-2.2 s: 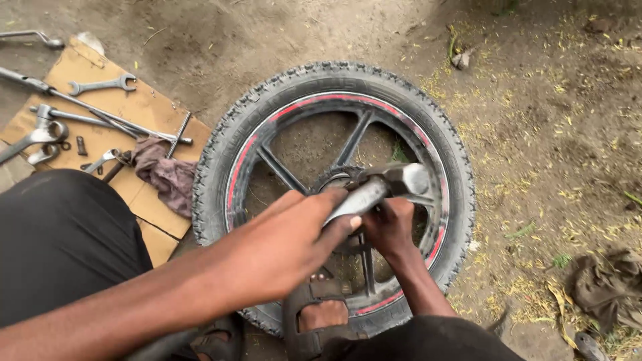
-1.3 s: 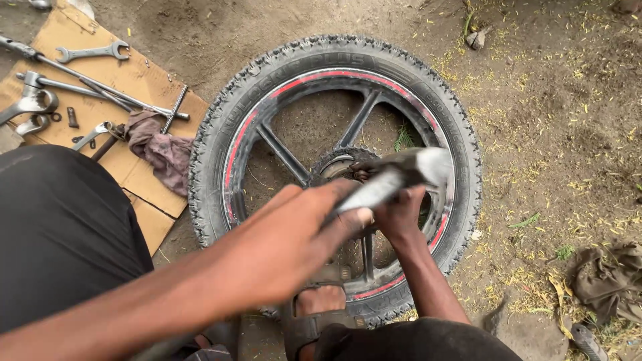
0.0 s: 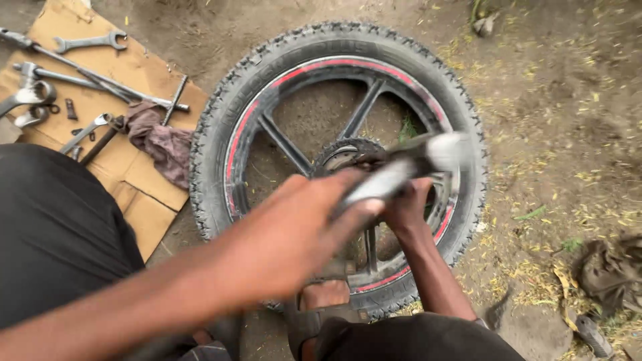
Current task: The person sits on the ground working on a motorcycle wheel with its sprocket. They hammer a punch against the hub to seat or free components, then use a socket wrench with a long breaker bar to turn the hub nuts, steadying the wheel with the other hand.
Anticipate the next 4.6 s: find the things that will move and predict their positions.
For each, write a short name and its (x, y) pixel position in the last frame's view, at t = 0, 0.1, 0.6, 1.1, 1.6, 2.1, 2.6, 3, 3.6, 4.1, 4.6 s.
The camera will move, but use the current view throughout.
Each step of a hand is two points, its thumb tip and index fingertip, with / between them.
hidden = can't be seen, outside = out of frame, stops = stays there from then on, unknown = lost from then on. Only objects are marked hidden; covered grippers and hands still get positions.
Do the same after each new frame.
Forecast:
steel hammer with long metal handle: (346, 204) (342, 217) (340, 215) (242, 215) (229, 222) (223, 218) (260, 191) (261, 191) (266, 196) stops
thin dark metal punch: (376, 160) (377, 160) (380, 159) (388, 152) (395, 155) (454, 170) (448, 197) (440, 200) (435, 188) (435, 183) (426, 181)
left hand: (387, 207)/(388, 202) (378, 209)/(374, 209) (378, 213)/(374, 207) (278, 144)/(290, 142) (248, 147)/(266, 154) (256, 151)/(269, 149) (289, 162)/(298, 163) (292, 156)/(298, 161) (300, 155)/(307, 159) (301, 156)/(309, 159) (302, 153)/(308, 153)
right hand: (371, 187)/(381, 173) (380, 182)/(387, 170) (381, 178)/(383, 162) (384, 154)/(383, 149) (391, 155)/(391, 151) (443, 170)/(446, 164) (437, 198)/(439, 192) (431, 200)/(431, 194) (427, 188)/(426, 181) (426, 184)/(424, 178) (416, 182)/(416, 175)

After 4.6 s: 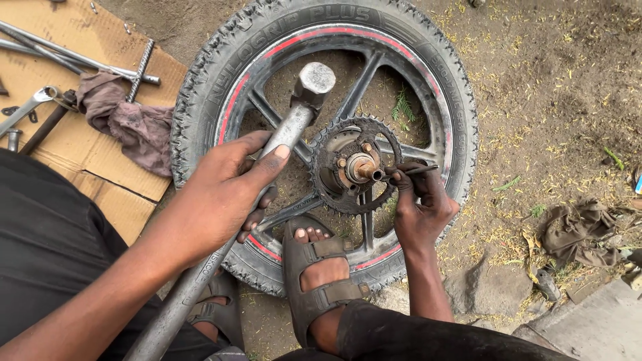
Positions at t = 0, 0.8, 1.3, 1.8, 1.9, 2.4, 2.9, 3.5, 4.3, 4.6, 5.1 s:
steel hammer with long metal handle: (239, 209) (305, 206) (377, 209) (339, 244) (345, 239) (353, 250) (333, 242) (330, 233) (327, 230) (344, 241) (337, 235)
thin dark metal punch: (411, 171) (401, 167) hidden hidden hidden hidden hidden (396, 181) (401, 180) hidden hidden
left hand: (286, 152)/(288, 147) (370, 168)/(367, 142) (465, 189)/(440, 193) (446, 207)/(413, 206) (443, 217)/(409, 213) (463, 206)/(434, 206) (414, 204)/(392, 200) (393, 200)/(372, 206) (395, 198)/(383, 191) (413, 207)/(397, 209) (406, 211)/(398, 210)
right hand: (401, 172)/(401, 165) (392, 171)/(398, 167) (391, 179)/(394, 169) (388, 188)/(392, 177) (390, 188)/(395, 179) (385, 183)/(393, 171) (386, 183)/(393, 175) (386, 181)/(389, 177) (387, 180)/(389, 175) (385, 181)/(389, 178) (391, 182)/(391, 183)

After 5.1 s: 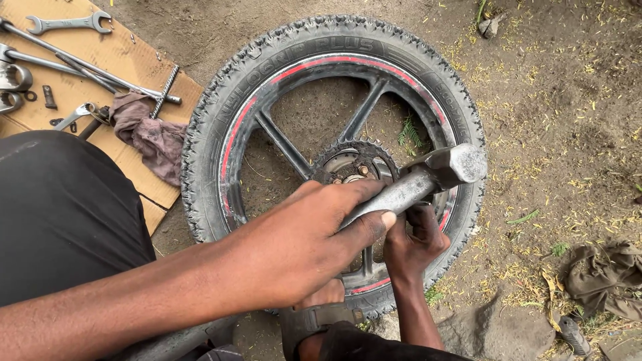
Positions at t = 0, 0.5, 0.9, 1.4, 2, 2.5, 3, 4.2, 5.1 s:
steel hammer with long metal handle: (326, 241) (357, 233) (331, 262) (379, 245) (340, 251) (343, 247) (349, 238) (390, 234) (388, 244)
left hand: (387, 221)/(386, 222) (416, 216)/(423, 212) (430, 223)/(417, 245) (425, 224)/(414, 240) (406, 230)/(396, 231) (405, 223)/(407, 231) (415, 217)/(415, 228) (454, 218)/(434, 231) (449, 220)/(431, 227)
right hand: (402, 204)/(402, 205) (388, 208)/(401, 211) (395, 212)/(402, 216) (398, 206)/(405, 209) (395, 202)/(403, 203) (394, 207)/(406, 208) (394, 209)/(407, 214) (412, 196)/(400, 197) (403, 204)/(406, 200)

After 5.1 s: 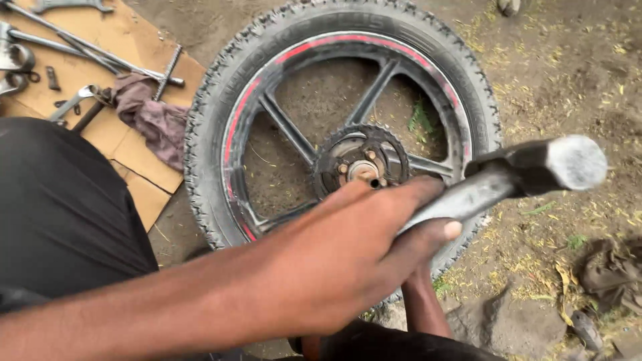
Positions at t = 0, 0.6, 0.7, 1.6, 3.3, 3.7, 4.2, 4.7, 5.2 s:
steel hammer with long metal handle: (386, 246) (383, 245) (321, 244) (401, 242) outside outside outside stops
thin dark metal punch: hidden hidden hidden hidden hidden hidden hidden (632, 203) (437, 302)
left hand: (451, 222)/(432, 228) (433, 229)/(428, 224) (402, 223)/(401, 223) (445, 235)/(445, 234) outside outside outside (52, 43)/(20, 10) (45, 46)/(8, 11)
right hand: (404, 199)/(407, 195) (415, 201)/(407, 198) (388, 205)/(411, 205) (383, 211)/(403, 210) unknown

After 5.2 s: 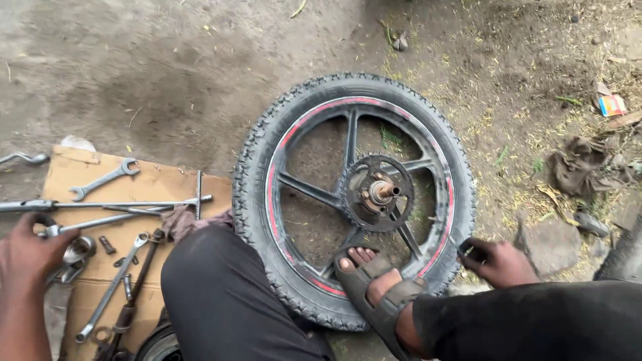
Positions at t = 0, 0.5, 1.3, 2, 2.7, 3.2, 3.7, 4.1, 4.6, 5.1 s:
thin dark metal punch: (469, 253) (405, 266) (182, 304) stops
socket wrench with long chrome breaker bar: (120, 218) (146, 248) (213, 224) (461, 189) (468, 205) (466, 163) (472, 139) (466, 152) (452, 116) (478, 138)
left hand: (84, 236)/(50, 227) (63, 289)/(57, 289) (134, 295)/(110, 284) (412, 174)/(419, 152) (398, 178)/(421, 160) (401, 173)/(414, 159) (402, 176)/(411, 159) (402, 176)/(412, 158) (406, 172)/(403, 154) (397, 163)/(404, 145)
right hand: (464, 260)/(467, 251) (410, 258)/(407, 253) (304, 272)/(287, 249) (474, 204)/(474, 193) (474, 251)/(471, 233) (481, 173)/(477, 169) (470, 143)/(465, 140) (471, 156)/(466, 153) (452, 115)/(446, 113) (489, 142)/(488, 136)

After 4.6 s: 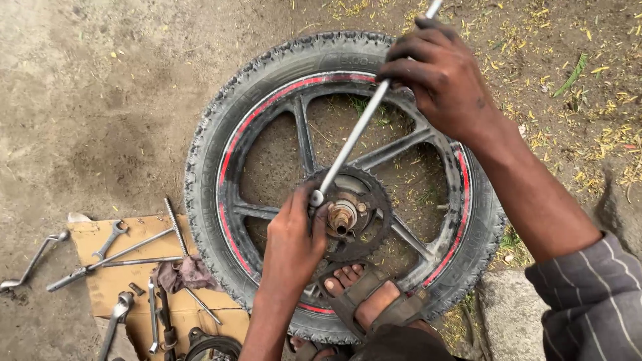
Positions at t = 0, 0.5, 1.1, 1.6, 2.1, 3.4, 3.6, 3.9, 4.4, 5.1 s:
socket wrench with long chrome breaker bar: (375, 102) (410, 153) (416, 219) (411, 225) (399, 170) (369, 298) (369, 299) (392, 268) (399, 273) (420, 291)
left hand: (322, 206)/(313, 181) (295, 210)/(296, 184) (309, 220)/(327, 193) (311, 217)/(327, 188) (301, 218)/(308, 190) (292, 264)/(311, 232) (295, 262)/(316, 230) (297, 259)/(312, 227) (294, 266)/(304, 241) (302, 259)/(298, 240)
right hand: (400, 73)/(387, 75) (445, 141)/(439, 133) (465, 229)/(461, 215) (445, 239)/(448, 232) (437, 164)/(432, 153) (390, 327)/(397, 311) (386, 328)/(395, 313) (420, 290)/(422, 280) (430, 285)/(428, 272) (450, 319)/(448, 303)

